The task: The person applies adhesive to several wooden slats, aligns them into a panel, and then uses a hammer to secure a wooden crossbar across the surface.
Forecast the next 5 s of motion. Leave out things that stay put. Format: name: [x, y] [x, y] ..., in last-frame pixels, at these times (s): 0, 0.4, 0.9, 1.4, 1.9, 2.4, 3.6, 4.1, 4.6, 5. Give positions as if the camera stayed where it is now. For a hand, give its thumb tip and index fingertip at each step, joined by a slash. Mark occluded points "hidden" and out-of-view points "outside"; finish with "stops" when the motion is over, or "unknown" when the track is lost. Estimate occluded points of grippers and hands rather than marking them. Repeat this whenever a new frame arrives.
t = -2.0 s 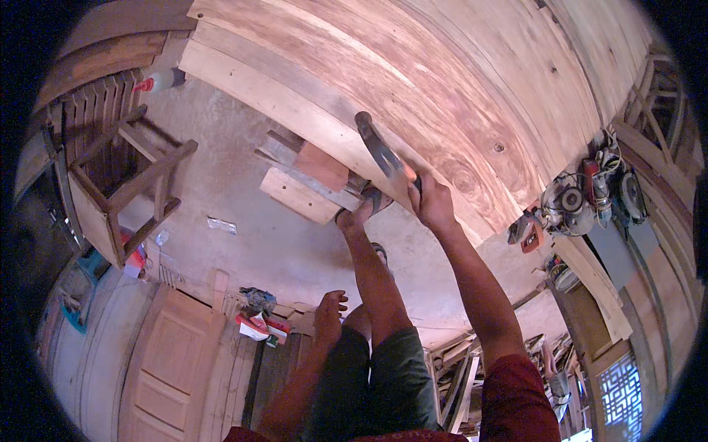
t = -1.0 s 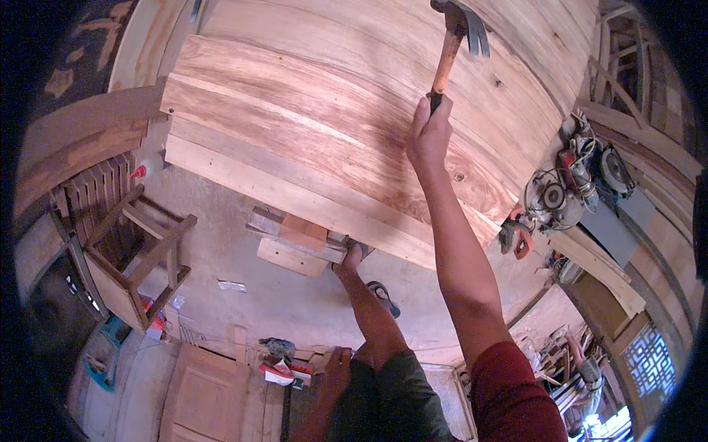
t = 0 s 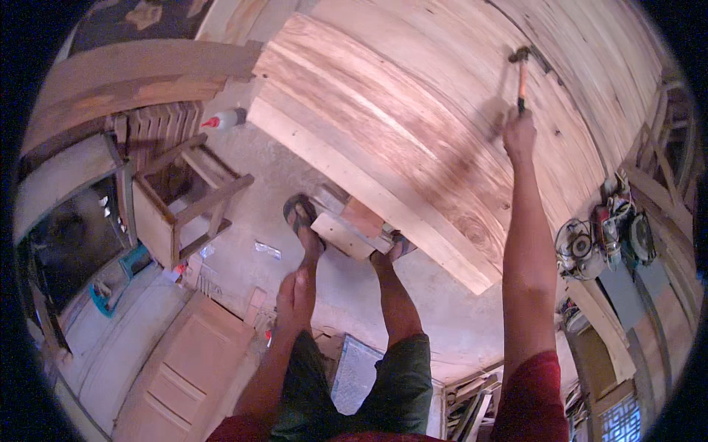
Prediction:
claw hammer with orange handle: [522, 82] [421, 168] [339, 174] [335, 169] [328, 144] [379, 106] [394, 68] [385, 20] [398, 21] [413, 5]
left hand: [308, 280]/[306, 279] [250, 120]/[255, 123] [252, 74]/[274, 86] [252, 72]/[272, 82] [253, 62]/[271, 69] [303, 28]/[285, 37] [319, 7]/[305, 18] outside outside outside
right hand: [510, 106]/[518, 114] [426, 195]/[434, 189] [365, 195]/[370, 182] [355, 185]/[361, 174] [345, 165]/[355, 155] [375, 128]/[383, 126] [381, 90]/[391, 87] [375, 46]/[385, 48] [387, 44]/[396, 52] [405, 28]/[411, 37]

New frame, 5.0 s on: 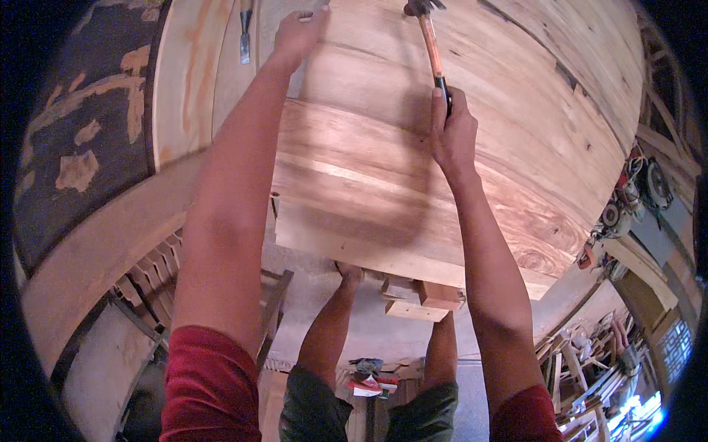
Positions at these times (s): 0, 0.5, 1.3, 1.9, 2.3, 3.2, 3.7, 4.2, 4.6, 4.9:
claw hammer with orange handle: [433, 51] [433, 66] [462, 76] [554, 122] [537, 147] [449, 139] [376, 153] [388, 161] [389, 160] [386, 152]
left hand: [325, 8]/[311, 19] outside outside outside outside [283, 11]/[305, 25] [285, 48]/[304, 70] [313, 59]/[314, 65] [316, 99]/[316, 86] [315, 99]/[316, 86]
right hand: [436, 91]/[440, 97] [439, 107]/[442, 110] [463, 115]/[462, 119] [535, 141]/[530, 150] [520, 173]/[513, 173] [450, 181]/[453, 174] [399, 190]/[405, 176] [402, 197]/[410, 184] [408, 199]/[414, 187] [404, 193]/[409, 180]

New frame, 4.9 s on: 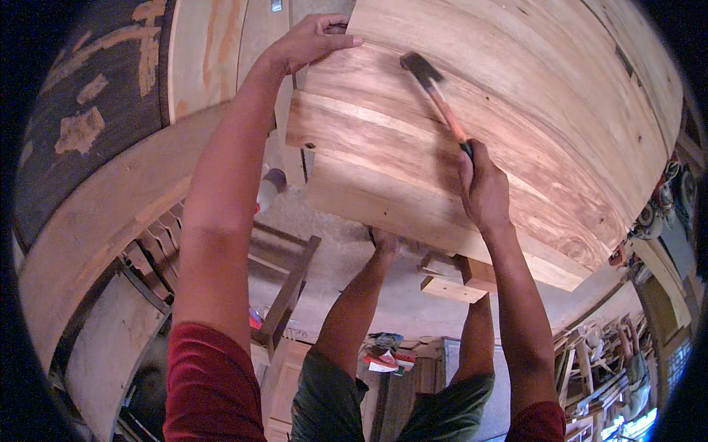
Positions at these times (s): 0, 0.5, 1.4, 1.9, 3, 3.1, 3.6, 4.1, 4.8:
claw hammer with orange handle: [444, 108] [444, 120] [465, 130] [512, 164] [529, 152] [528, 151] [555, 106] [570, 81] [574, 94]
left hand: [363, 42]/[362, 32] [365, 41]/[359, 33] [362, 46]/[359, 35] [354, 47]/[353, 35] [354, 44]/[352, 31] [355, 45]/[349, 32] outside outside outside
right hand: [462, 156]/[467, 143] [461, 161]/[467, 148] [478, 175]/[486, 162] [522, 201]/[527, 191] [528, 187]/[531, 182] [528, 186]/[529, 182] [554, 146]/[551, 142] [566, 119]/[559, 121] [567, 131]/[556, 133]

